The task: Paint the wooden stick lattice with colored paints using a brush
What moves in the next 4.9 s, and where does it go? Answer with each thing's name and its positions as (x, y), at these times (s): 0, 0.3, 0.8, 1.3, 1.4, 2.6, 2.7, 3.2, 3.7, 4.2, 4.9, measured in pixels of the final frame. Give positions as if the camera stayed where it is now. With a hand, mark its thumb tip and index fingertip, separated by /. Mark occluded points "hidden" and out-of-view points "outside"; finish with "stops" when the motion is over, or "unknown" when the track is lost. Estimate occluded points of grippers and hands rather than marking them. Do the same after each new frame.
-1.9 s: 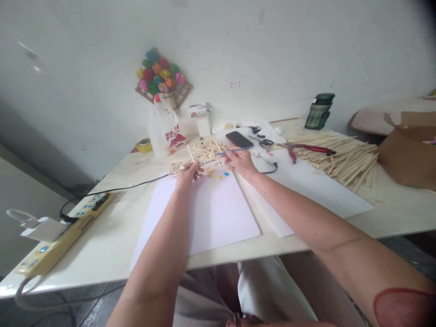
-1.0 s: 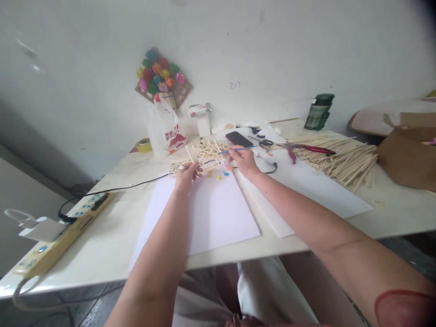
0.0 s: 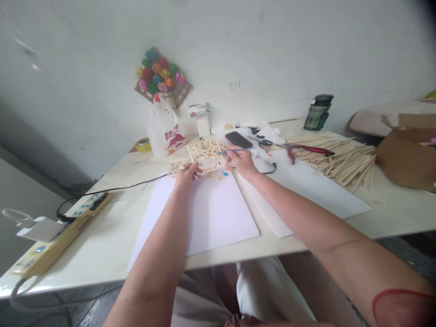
wooden stick lattice: (206, 157) (206, 157) (207, 158) (208, 158) (208, 158) (209, 155) (209, 155) (205, 155) (190, 151) stops
blue paintbrush: (230, 152) (231, 151) (234, 149) (230, 150) (229, 151) (230, 150) (230, 150) (229, 151) (237, 150) (235, 154) (228, 177)
left hand: (199, 161)/(199, 168) (200, 161)/(200, 169) (199, 161)/(199, 168) (201, 162)/(201, 169) (202, 162)/(201, 169) (202, 161)/(202, 170) (201, 161)/(202, 169) (199, 161)/(199, 167) (187, 158)/(189, 166) stops
right hand: (225, 149)/(225, 155) (224, 150)/(225, 158) (227, 147)/(227, 152) (225, 147)/(225, 157) (224, 147)/(224, 158) (224, 147)/(224, 157) (224, 147)/(224, 158) (225, 148)/(226, 158) (229, 147)/(225, 149) (225, 161)/(219, 160) (229, 179)/(227, 181)

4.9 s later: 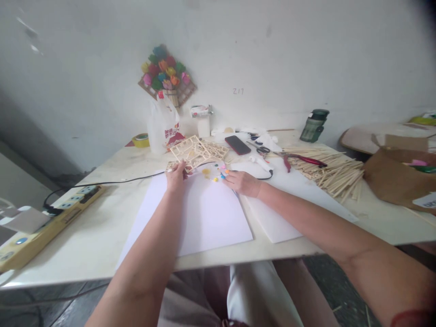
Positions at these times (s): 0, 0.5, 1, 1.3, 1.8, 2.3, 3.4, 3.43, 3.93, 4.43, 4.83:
wooden stick lattice: (191, 153) (191, 153) (191, 151) (190, 148) (193, 143) stops
left hand: (186, 159)/(186, 165) (187, 159)/(187, 165) (188, 158)/(188, 163) (188, 154)/(188, 160) (191, 150)/(191, 155) stops
right hand: (227, 182)/(224, 183) (227, 182)/(223, 183) (226, 182)/(226, 183) (229, 168)/(231, 171) (237, 149)/(245, 143) (233, 149)/(240, 142) (238, 143)/(241, 138) (239, 142)/(241, 137) (243, 151)/(247, 140) (238, 155)/(243, 145) (236, 153)/(241, 146)

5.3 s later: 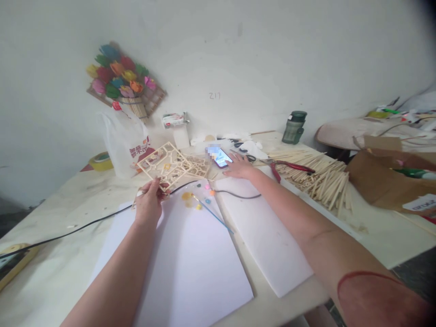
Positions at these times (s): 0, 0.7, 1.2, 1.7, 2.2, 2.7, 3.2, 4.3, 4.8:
right hand: (223, 172)/(225, 161) (223, 172)/(224, 162) (222, 158)/(223, 152) (230, 167)/(226, 160) unknown

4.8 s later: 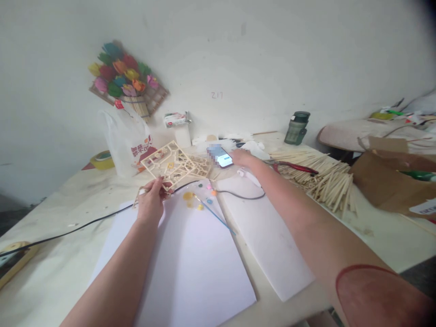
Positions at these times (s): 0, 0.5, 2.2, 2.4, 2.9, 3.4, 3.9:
right hand: (233, 160)/(229, 158) (231, 161)/(227, 156) (231, 150)/(233, 151) (231, 148)/(233, 152) (227, 157)/(226, 151) (225, 154)/(224, 141) (225, 156)/(218, 139)

